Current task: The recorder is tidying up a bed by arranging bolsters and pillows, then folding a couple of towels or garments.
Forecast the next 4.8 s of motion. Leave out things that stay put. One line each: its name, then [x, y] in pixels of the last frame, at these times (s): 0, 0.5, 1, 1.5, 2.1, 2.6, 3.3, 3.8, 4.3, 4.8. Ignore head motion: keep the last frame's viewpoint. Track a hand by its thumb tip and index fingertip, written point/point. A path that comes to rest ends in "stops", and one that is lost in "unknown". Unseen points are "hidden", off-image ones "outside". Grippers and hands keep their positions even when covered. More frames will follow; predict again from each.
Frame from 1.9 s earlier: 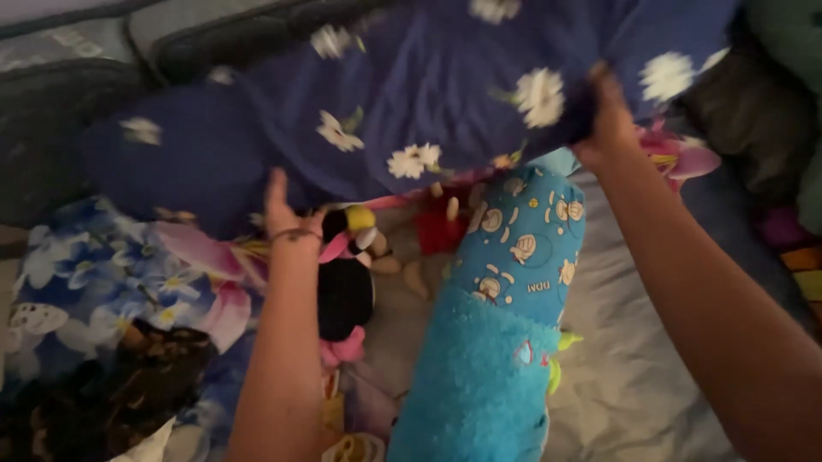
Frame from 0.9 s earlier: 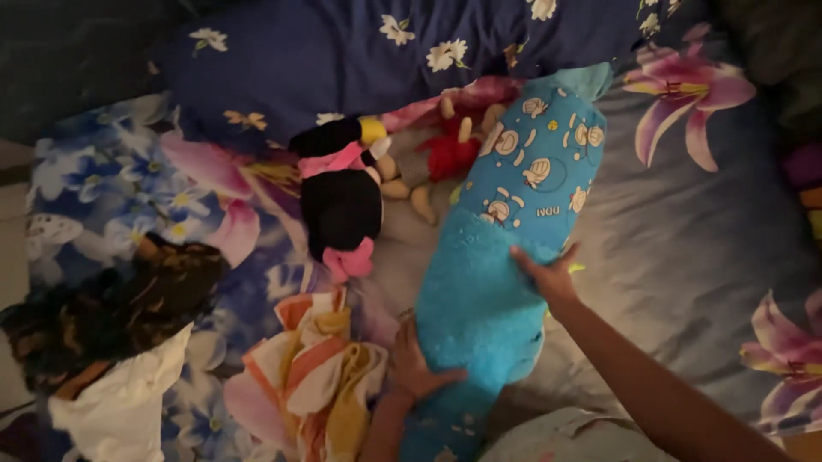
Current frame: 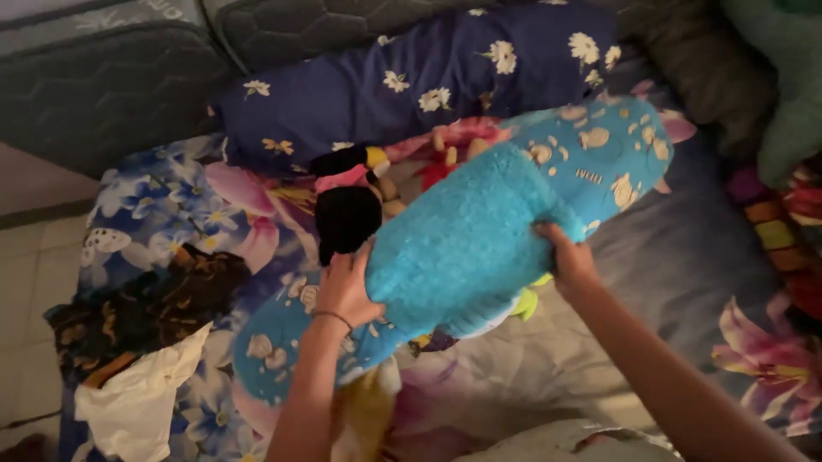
blue Doraemon bolster: [462, 237] [459, 281] [458, 282] [453, 179] [436, 66] [426, 77] [423, 84] [424, 85] [434, 83] [441, 80]
green dinosaur plush in blue shirt: [524, 302] [524, 302] [524, 302] [524, 302] [524, 302] [524, 302] [479, 273] [488, 262] stops
Minnie Mouse plush: [347, 205] [347, 205] [347, 205] [347, 205] [347, 205] [347, 205] [347, 205] [341, 216] [372, 236] [407, 319]
left hand: [382, 308]/[371, 240] [391, 343]/[381, 295] [370, 305]/[370, 300] [328, 162]/[329, 151] [399, 111]/[371, 62] [361, 110]/[358, 60] [354, 96]/[370, 70] [353, 100]/[370, 70] [365, 99]/[377, 68] [374, 105]/[378, 69]
right hand: [541, 231]/[543, 224] [529, 288]/[527, 300] [532, 284]/[531, 284] [567, 150]/[563, 153] [466, 111]/[488, 53] [477, 155]/[487, 115] [446, 256]/[442, 217] [360, 244]/[366, 204] [364, 246]/[385, 230] [414, 256]/[419, 234]

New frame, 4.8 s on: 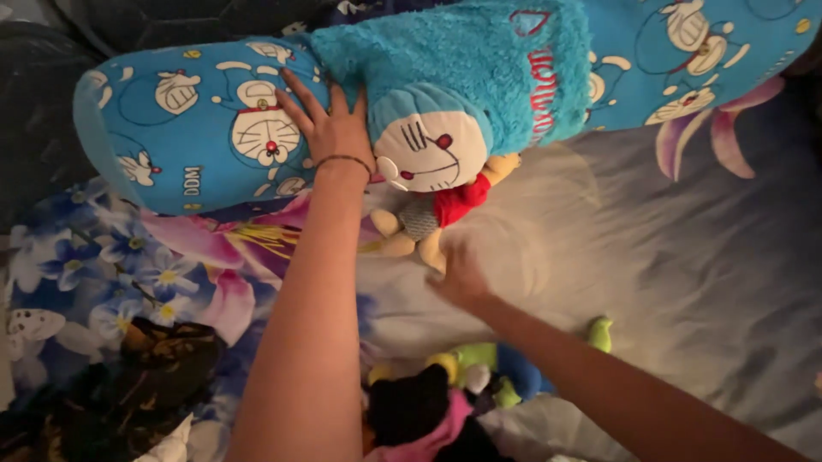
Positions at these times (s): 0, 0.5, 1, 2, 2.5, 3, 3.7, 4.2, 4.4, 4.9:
blue Doraemon bolster: [450, 90] [459, 93] [463, 66] [466, 206] [457, 189] [448, 194] stops
Minnie Mouse plush: [424, 417] [424, 417] [424, 417] [424, 417] [424, 417] [426, 441] outside [529, 420] [503, 370] [566, 409]
beige plush in red shirt: [452, 205] [456, 208] [417, 338] stops
left hand: [358, 125]/[359, 76] [352, 152]/[367, 76] [373, 132]/[371, 82] [372, 238]/[367, 189] [372, 286]/[357, 223] [431, 374]/[407, 329] [413, 385]/[396, 360] [501, 446]/[490, 415] [449, 355]/[421, 331] [486, 389]/[471, 329]
right hand: [422, 303]/[428, 274] [420, 278]/[422, 237] [460, 249]/[449, 234] [549, 176]/[544, 189] [521, 238]/[515, 230] [465, 379]/[456, 361] [441, 436]/[435, 418] [540, 440]/[550, 412] [518, 392]/[547, 360] [533, 440]/[564, 399]

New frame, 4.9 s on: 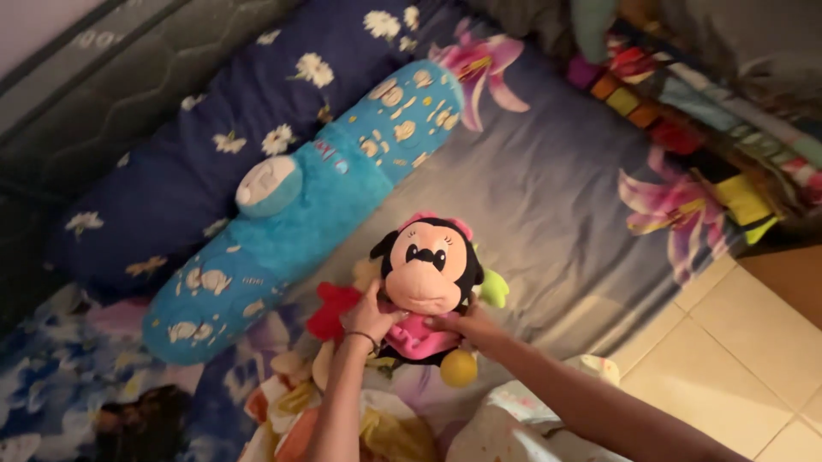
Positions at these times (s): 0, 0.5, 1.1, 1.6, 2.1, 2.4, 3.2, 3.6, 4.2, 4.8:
green dinosaur plush in blue shirt: [491, 289] [491, 289] [491, 289] [491, 289] [491, 289] [491, 289] [491, 289] [491, 289] [481, 306] [616, 88]
Minnie Mouse plush: [426, 289] [708, 134] outside outside outside outside hidden hidden hidden outside
left hand: [407, 314]/[382, 282] [603, 180]/[577, 140] outside outside outside outside [517, 182]/[516, 160] [442, 279]/[437, 263] [432, 309]/[413, 311] [592, 117]/[558, 112]
right hand: [431, 322]/[455, 293] [632, 199]/[663, 172] outside outside outside outside [563, 172]/[565, 126] [477, 277]/[458, 236] [496, 318]/[486, 291] [596, 118]/[591, 117]

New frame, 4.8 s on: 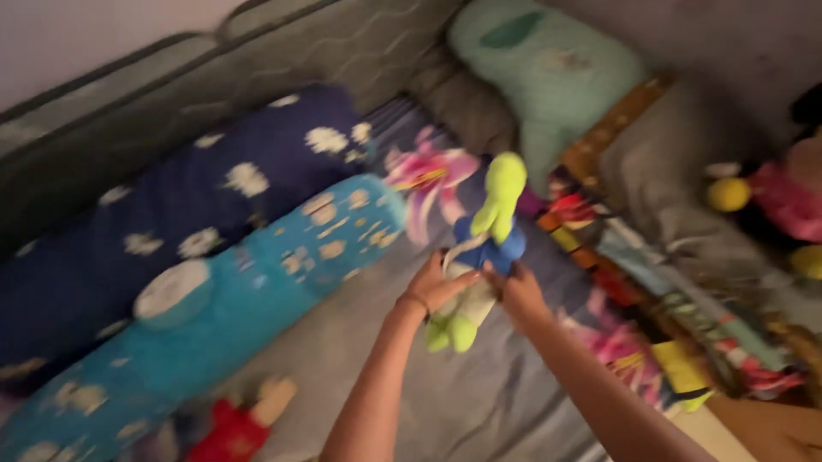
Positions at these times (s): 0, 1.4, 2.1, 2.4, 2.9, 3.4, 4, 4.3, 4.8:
green dinosaur plush in blue shirt: [483, 254] [706, 127] stops
beige plush in red shirt: [234, 430] [234, 430] [234, 429] [231, 427] [236, 394] [339, 281] [521, 147] [636, 92] [692, 66]
left hand: [474, 268]/[453, 250] [512, 208]/[500, 194] [279, 400]/[266, 390] [252, 445]/[224, 415] [263, 415]/[231, 389] [353, 305]/[318, 284] [511, 163]/[477, 122] [609, 114]/[591, 73] [668, 98]/[659, 59]
right hand: [486, 263]/[488, 257] [531, 198]/[550, 162] [293, 406]/[280, 366] [259, 449]/[242, 399] [278, 388]/[255, 350] [344, 278]/[355, 249] [518, 157]/[522, 144] [625, 112]/[656, 98] [685, 95]/[728, 78]

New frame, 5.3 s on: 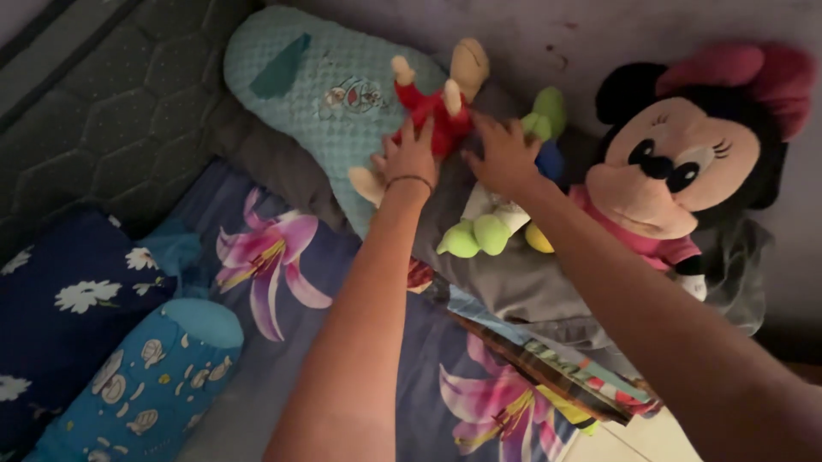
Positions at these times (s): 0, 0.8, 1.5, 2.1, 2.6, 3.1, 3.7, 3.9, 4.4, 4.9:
beige plush in red shirt: [433, 118] [441, 141] hidden hidden hidden hidden hidden hidden hidden hidden
left hand: [444, 163]/[431, 113] [363, 273]/[326, 224] outside outside outside outside outside outside outside outside
right hand: [469, 151]/[479, 105] [358, 257]/[340, 209] outside outside outside outside outside outside outside outside

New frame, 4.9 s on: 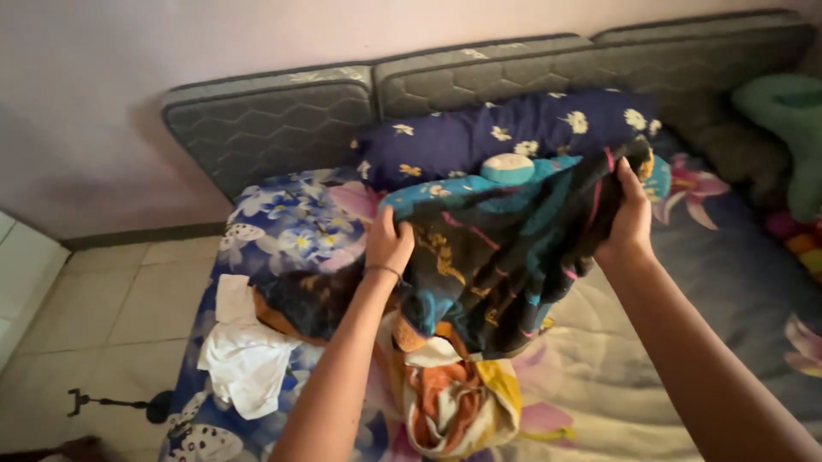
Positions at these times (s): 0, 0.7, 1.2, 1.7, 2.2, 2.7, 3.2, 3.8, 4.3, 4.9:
dark patterned towel with orange border: [495, 263] [465, 277] [480, 241] [497, 259] [502, 265] [480, 250] [479, 249] [490, 228] [479, 181] [485, 207]
left hand: [407, 227]/[401, 218] [457, 188]/[451, 195] [450, 179]/[462, 186] [490, 233]/[511, 225] [428, 221]/[455, 215] [390, 183]/[418, 187] [340, 186]/[343, 174] [263, 172]/[255, 161] [222, 137]/[192, 98] [243, 160]/[224, 132]
right hand: [621, 161]/[595, 159] [522, 272]/[495, 320] [536, 197]/[502, 202] [551, 192]/[530, 200] [633, 170]/[621, 178] [580, 206]/[587, 190] [643, 156]/[636, 155] [739, 85]/[733, 94] [812, 23]/[802, 29] [778, 55]/[769, 53]

